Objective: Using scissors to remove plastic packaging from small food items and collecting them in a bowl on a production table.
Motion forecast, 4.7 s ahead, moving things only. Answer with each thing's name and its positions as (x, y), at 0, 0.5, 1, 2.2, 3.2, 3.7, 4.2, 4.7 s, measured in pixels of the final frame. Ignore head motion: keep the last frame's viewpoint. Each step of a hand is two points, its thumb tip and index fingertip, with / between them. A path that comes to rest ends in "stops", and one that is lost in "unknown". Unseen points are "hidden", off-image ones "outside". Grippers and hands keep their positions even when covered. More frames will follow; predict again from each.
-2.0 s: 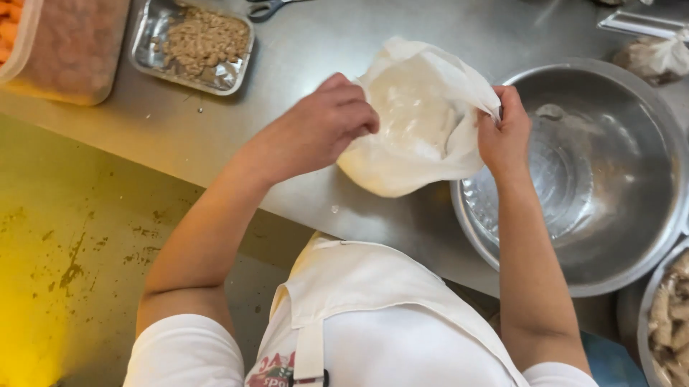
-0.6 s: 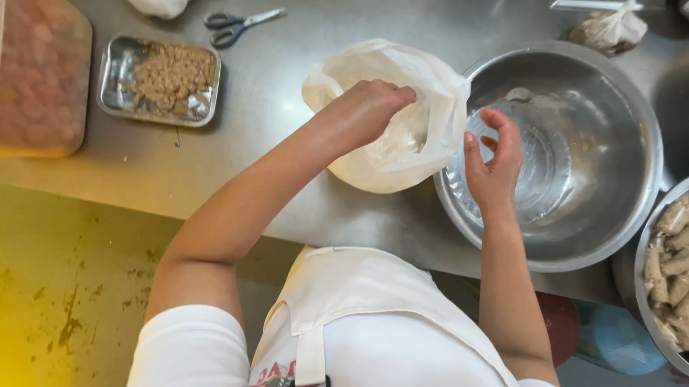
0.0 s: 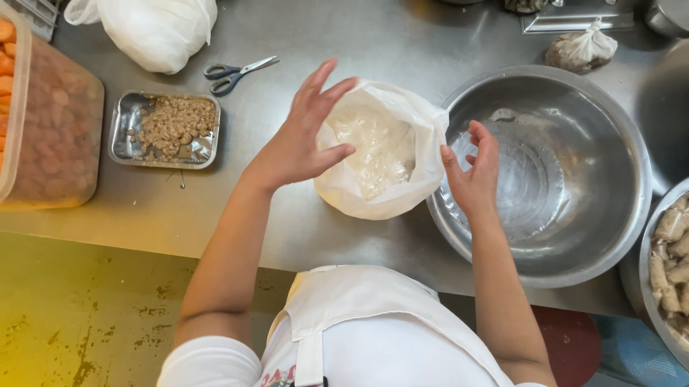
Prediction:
white plastic bag with pale contents: (379, 151) (379, 151) (379, 151) (367, 176) hidden (251, 64) stops
empty steel bowl: (540, 175) (540, 175) (540, 175) (540, 175) (540, 175) (540, 175) (502, 167) (499, 170)
left hand: (351, 150)/(357, 84) (363, 170)/(389, 109) (344, 166)/(373, 108) (369, 149)/(382, 105) unknown
right hand: (445, 149)/(472, 126) (375, 146)/(377, 131) (381, 139)/(373, 128) (399, 144)/(387, 124) (540, 273)/(558, 263) (555, 343)/(584, 337) outside outside

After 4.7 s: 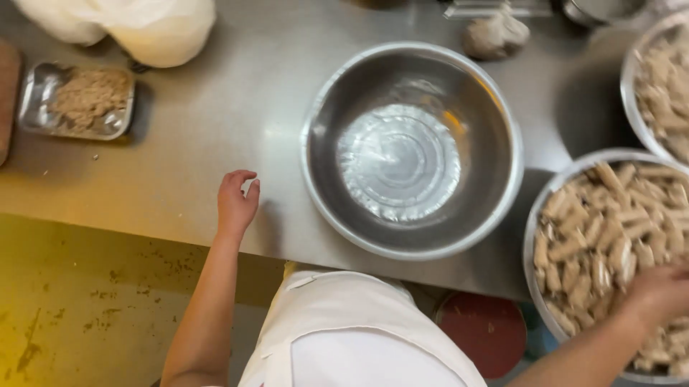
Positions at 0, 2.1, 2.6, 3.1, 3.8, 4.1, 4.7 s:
round dark red stool: (482, 333) (482, 333) (482, 333) (482, 333) (492, 340) (475, 329) (397, 318)
right hand: (688, 255)/(686, 247) (570, 286)/(640, 301) (549, 318)/(562, 309) (424, 363)/(437, 349) outside outside outside

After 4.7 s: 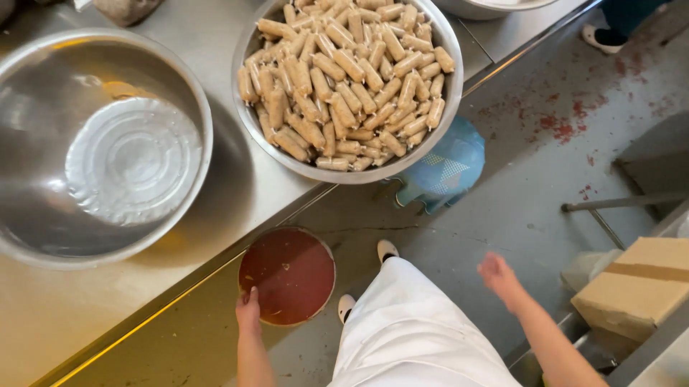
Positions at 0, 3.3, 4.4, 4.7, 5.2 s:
empty steel bowl: (97, 148) (78, 178) outside stops
round dark red stool: (286, 276) (271, 293) stops
large steel basin: (495, 5) (412, 34) (266, 155) (144, 308) outside
left hand: (253, 288)/(246, 292) (127, 254)/(124, 288) (173, 221)/(175, 217) outside outside
right hand: (481, 267)/(487, 256) (497, 99)/(518, 86) (372, 160)/(370, 131) (255, 254)/(251, 236) (342, 272)/(342, 263)

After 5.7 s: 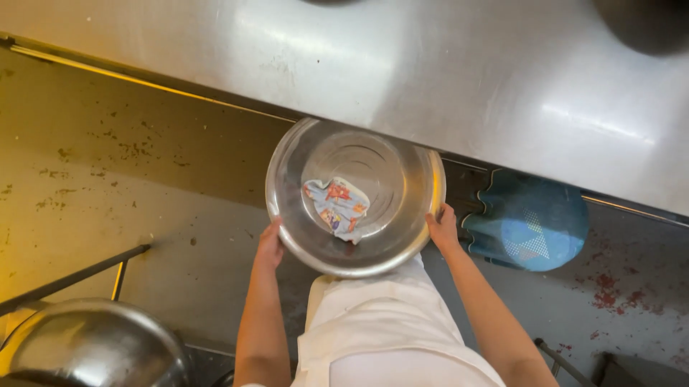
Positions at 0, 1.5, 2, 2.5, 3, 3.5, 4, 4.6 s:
large steel basin: (355, 193) (329, 174) stops
colorful patterned cloth: (337, 206) (337, 206) (312, 182) (301, 45) (293, 24) stops
steel bowl of sausages in loose plastic wrap: outside outside outside outside outside outside outside (323, 271)
left hand: (280, 217)/(283, 218) (236, 144)/(251, 145) (331, 190)/(322, 166) (312, 40)/(325, 8) (501, 82)/(506, 69) (563, 15)/(550, 2) (528, 44)/(493, 33) (168, 288)/(154, 281)
right hand: (427, 211)/(443, 203) (411, 175)/(404, 177) (429, 228)/(424, 228) (527, 184)/(525, 177) outside (629, 82)/(639, 72) outside (384, 226)/(377, 231)

